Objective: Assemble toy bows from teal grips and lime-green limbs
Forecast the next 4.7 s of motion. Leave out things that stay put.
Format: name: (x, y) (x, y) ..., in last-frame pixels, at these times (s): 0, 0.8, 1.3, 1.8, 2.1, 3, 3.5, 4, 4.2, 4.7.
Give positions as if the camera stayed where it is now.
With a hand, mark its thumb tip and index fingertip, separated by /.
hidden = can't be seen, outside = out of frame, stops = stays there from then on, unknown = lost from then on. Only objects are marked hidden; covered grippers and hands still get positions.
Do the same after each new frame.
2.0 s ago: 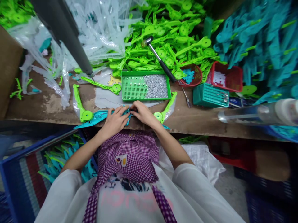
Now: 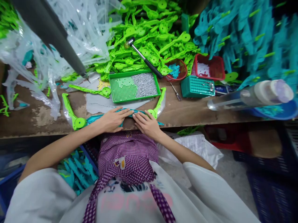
teal bow half with lime-green limbs: (122, 113) (123, 112) (113, 113) (116, 112) (116, 112) (116, 111) (117, 111) (118, 115) stops
teal bow cover half: hidden hidden hidden hidden hidden outside (233, 1) (233, 3) (229, 8) (228, 13)
left hand: (122, 128)/(128, 120) (122, 123)/(123, 120) (124, 122)/(122, 121) (123, 120)/(123, 120) (122, 119)/(123, 120) (124, 119)/(124, 119) (125, 121)/(123, 117) (179, 49)/(173, 51) (196, 44)/(194, 47) (190, 56)/(193, 57)
right hand: (136, 123)/(130, 116) (141, 118)/(136, 113) (199, 50)/(194, 46) (262, 12)/(252, 19) (254, 8)/(252, 4) outside (225, 7)/(230, 5) (182, 62)/(183, 57) (182, 73)/(182, 65) (264, 10)/(261, 9)

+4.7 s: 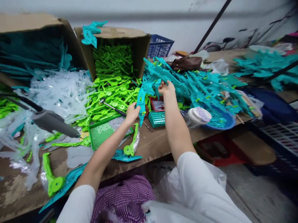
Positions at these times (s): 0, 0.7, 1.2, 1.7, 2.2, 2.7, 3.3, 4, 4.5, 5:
teal bow cover half: (146, 88) (115, 101) (112, 140) (113, 112) (99, 165) (93, 168) (96, 165) (97, 164) (100, 160) (99, 161)
left hand: (140, 107)/(142, 107) (108, 128)/(110, 126) (102, 180)/(107, 176) (90, 201)/(91, 190) (51, 199)/(56, 181) (49, 204)/(53, 190) (53, 200)/(56, 190) (65, 195)/(62, 183) (91, 166)/(92, 157) (91, 166)/(91, 157)
right hand: (168, 80)/(165, 80) (158, 85)/(156, 82) (104, 167)/(110, 143) (125, 168)/(123, 149) (112, 163)/(105, 152) (106, 167)/(100, 156) (131, 162)/(128, 150) (135, 149)/(135, 145) (140, 114)/(142, 111) unknown

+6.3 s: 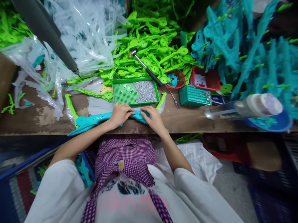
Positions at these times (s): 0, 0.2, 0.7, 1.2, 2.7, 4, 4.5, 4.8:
gray electric screwdriver: (47, 30) (47, 30) (47, 30) (47, 30) (96, 37) (126, 62) (116, 88) (112, 90)
left hand: (134, 112)/(134, 112) (135, 112)/(134, 112) (134, 122)/(136, 115) (110, 121)/(111, 111) (109, 121)/(110, 115) stops
right hand: (140, 112)/(139, 110) (140, 112)/(138, 110) (139, 114)/(137, 111) (136, 119)/(131, 114) (79, 45)/(86, 58) (121, 70)/(113, 75) (107, 96)/(107, 99) (102, 101)/(107, 105)

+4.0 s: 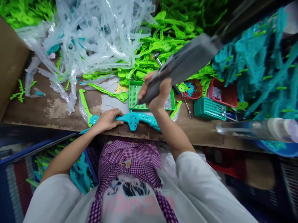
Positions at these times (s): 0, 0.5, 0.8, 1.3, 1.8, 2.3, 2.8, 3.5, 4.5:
gray electric screwdriver: (177, 68) (147, 92) (142, 95) (155, 51) (155, 51) (174, 105) (167, 116) (194, 66) (167, 63)
right hand: (166, 76)/(144, 77) (134, 99)/(129, 102) (128, 104)/(128, 108) (147, 51)/(138, 61) (146, 53)/(137, 59) (162, 118)/(144, 110) (153, 127)/(141, 117) (176, 81)/(157, 80) (158, 67)/(148, 72)

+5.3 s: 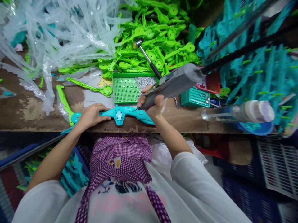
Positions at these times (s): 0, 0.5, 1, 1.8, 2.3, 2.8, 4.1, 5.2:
gray electric screwdriver: (172, 85) (156, 86) (151, 42) (136, 52) (160, 82) (147, 90) (127, 89) (135, 52)
left hand: (111, 117)/(110, 110) (111, 117)/(109, 110) (111, 117)/(110, 110) (111, 117)/(110, 110) (111, 118)/(110, 110) (111, 118)/(110, 110) (82, 117)/(77, 112) (83, 114)/(76, 108)
right hand: (159, 96)/(141, 92) (144, 96)/(137, 97) (146, 59)/(134, 64) (129, 54)/(122, 60) (146, 96)/(133, 93) (135, 102)/(131, 100) (111, 96)/(103, 81) (125, 55)/(122, 60)

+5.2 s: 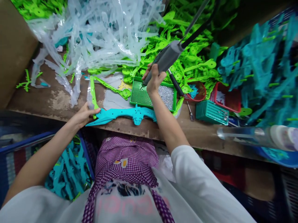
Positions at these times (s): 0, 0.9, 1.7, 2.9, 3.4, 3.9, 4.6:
gray electric screwdriver: (163, 62) (111, 86) (104, 86) (162, 59) (128, 77) (90, 97) (166, 75)
left hand: (103, 111)/(96, 105) (102, 112)/(97, 104) (102, 110)/(99, 103) (94, 121)/(95, 118) (94, 120)/(93, 117) (93, 120)/(93, 119) (96, 122)/(96, 117)
right hand: (155, 64)/(147, 68) (90, 102)/(91, 104) (86, 100)/(90, 102) (153, 62)/(146, 67) unknown

